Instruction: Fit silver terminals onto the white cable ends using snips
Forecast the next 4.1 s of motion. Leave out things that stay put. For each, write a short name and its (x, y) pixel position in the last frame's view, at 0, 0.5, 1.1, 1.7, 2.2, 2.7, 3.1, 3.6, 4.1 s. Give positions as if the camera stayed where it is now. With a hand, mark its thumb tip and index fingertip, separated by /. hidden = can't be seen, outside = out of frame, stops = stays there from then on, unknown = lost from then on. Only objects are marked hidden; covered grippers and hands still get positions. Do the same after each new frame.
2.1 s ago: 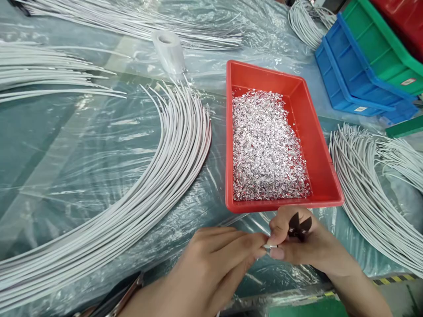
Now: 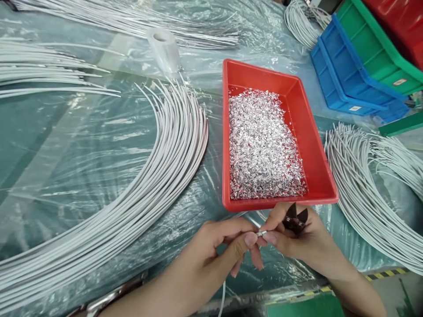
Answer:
dark metal snips: (295, 221) (289, 218) (286, 215) (284, 215) (284, 216) (284, 222) stops
left hand: (259, 233)/(266, 259) (257, 235)/(252, 249) (258, 226)/(253, 246) (255, 226)/(252, 247) (253, 224)/(254, 247) (256, 227)/(252, 255) (253, 227)/(248, 253) (254, 233)/(250, 253) (252, 228)/(253, 250)
right hand: (262, 237)/(267, 238) (258, 234)/(267, 238) (256, 230)/(266, 233) (254, 230)/(264, 234) (251, 235)/(265, 234) (254, 240)/(263, 236) (257, 230)/(262, 237) (256, 234)/(266, 241) (255, 230)/(262, 240)

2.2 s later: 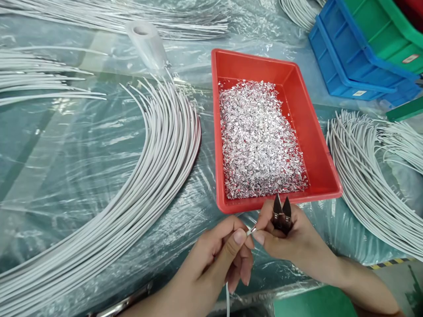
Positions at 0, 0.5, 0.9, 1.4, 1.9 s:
dark metal snips: (282, 217) (281, 224) stops
left hand: (248, 227)/(251, 251) (250, 232)/(248, 260) (247, 231)/(243, 258) (249, 236)/(247, 257) (246, 231)/(250, 254)
right hand: (247, 239)/(261, 236) (250, 244)/(259, 239) (252, 234)/(258, 240) (252, 237)/(262, 245) (251, 233)/(258, 243)

